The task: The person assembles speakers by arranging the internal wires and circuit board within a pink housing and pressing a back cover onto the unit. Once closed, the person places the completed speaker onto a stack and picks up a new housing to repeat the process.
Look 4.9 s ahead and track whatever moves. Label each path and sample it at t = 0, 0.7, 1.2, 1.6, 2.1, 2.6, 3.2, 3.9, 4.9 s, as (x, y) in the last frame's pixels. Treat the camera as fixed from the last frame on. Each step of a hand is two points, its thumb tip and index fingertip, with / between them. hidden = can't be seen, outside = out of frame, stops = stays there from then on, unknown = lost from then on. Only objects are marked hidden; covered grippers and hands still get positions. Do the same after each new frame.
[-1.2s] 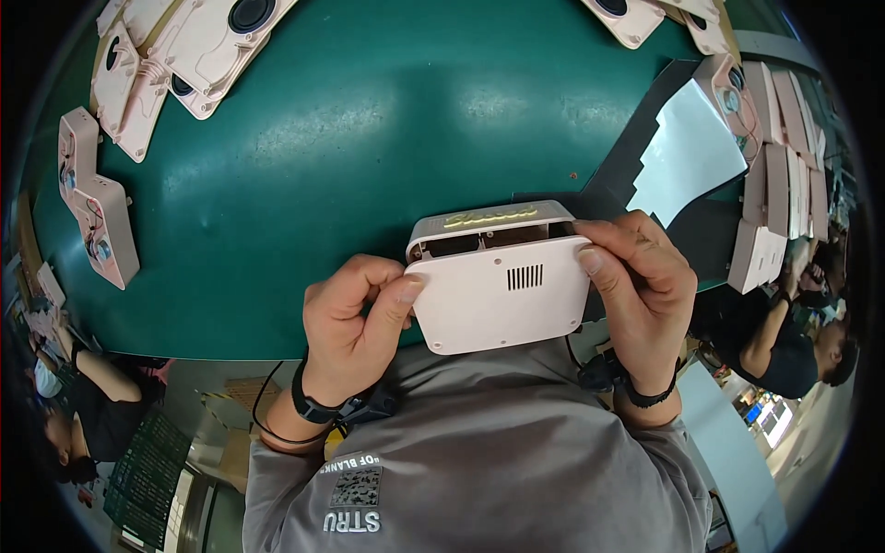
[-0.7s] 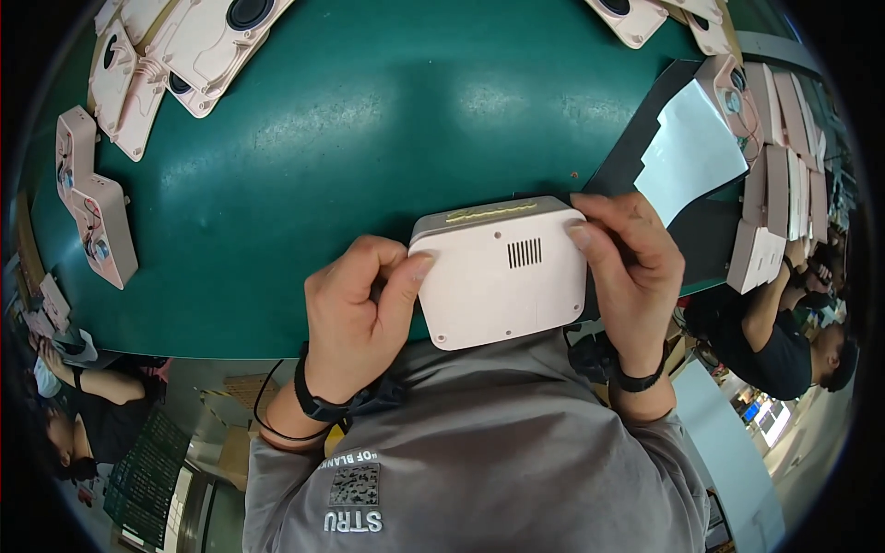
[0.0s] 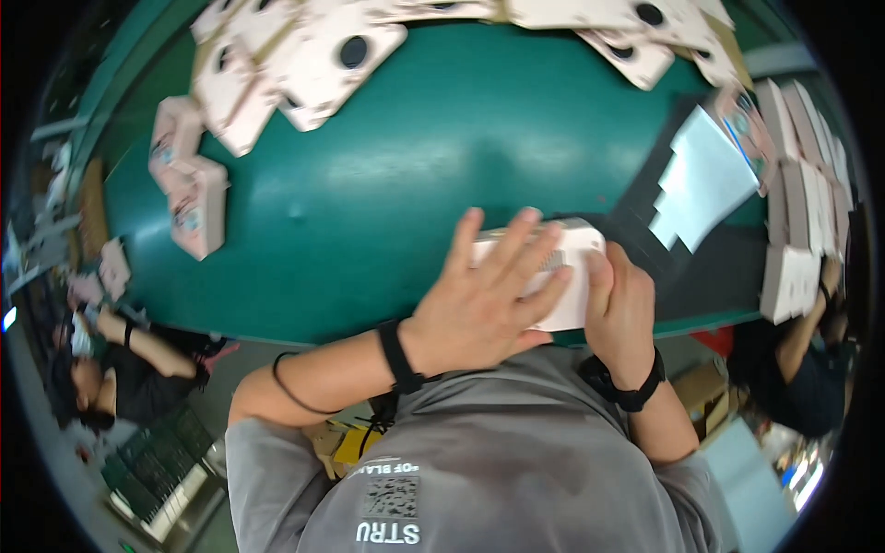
pink speaker with vented back cover: (542, 274) (758, 307) (809, 270) (833, 300) (833, 300) hidden hidden hidden hidden
open pink housing with wires and battery: (198, 207) (198, 207) (198, 207) (197, 205) (388, 278) (388, 278) (388, 278) (462, 289) (527, 290)
pink panel with black diaphragm: hidden hidden outside outside outside (468, 3) (447, 102) stops
pink panel with black diaphragm: hidden hidden hidden hidden hidden hidden (335, 142) (318, 171) (318, 171)
pink panel with black diaphragm: hidden hidden hidden hidden hidden hidden (536, 29) (658, 293) (644, 285)
left hand: (540, 337)/(565, 264) (504, 297)/(469, 212) (210, 230)/(156, 219) (217, 217)/(173, 212) (333, 243)/(264, 170) (406, 15)/outside (396, 171)/(328, 62) (452, 324)/(397, 226) (517, 299)/(506, 231)
right hand: (582, 255)/(587, 264) (763, 307)/(743, 298) (820, 289)/(806, 292) (747, 117)/(754, 87) outside (572, 2)/outside (540, 23)/outside (675, 301)/(674, 258) (545, 319)/(546, 310)

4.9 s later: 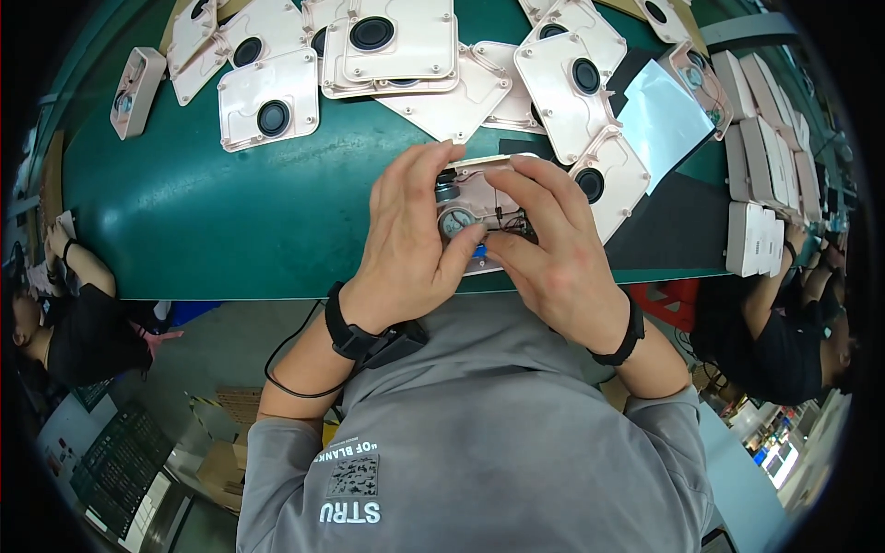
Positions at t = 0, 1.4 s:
left hand: (470, 236)/(458, 148) (468, 228)/(495, 204)
right hand: (502, 253)/(504, 240) (565, 255)/(556, 238)

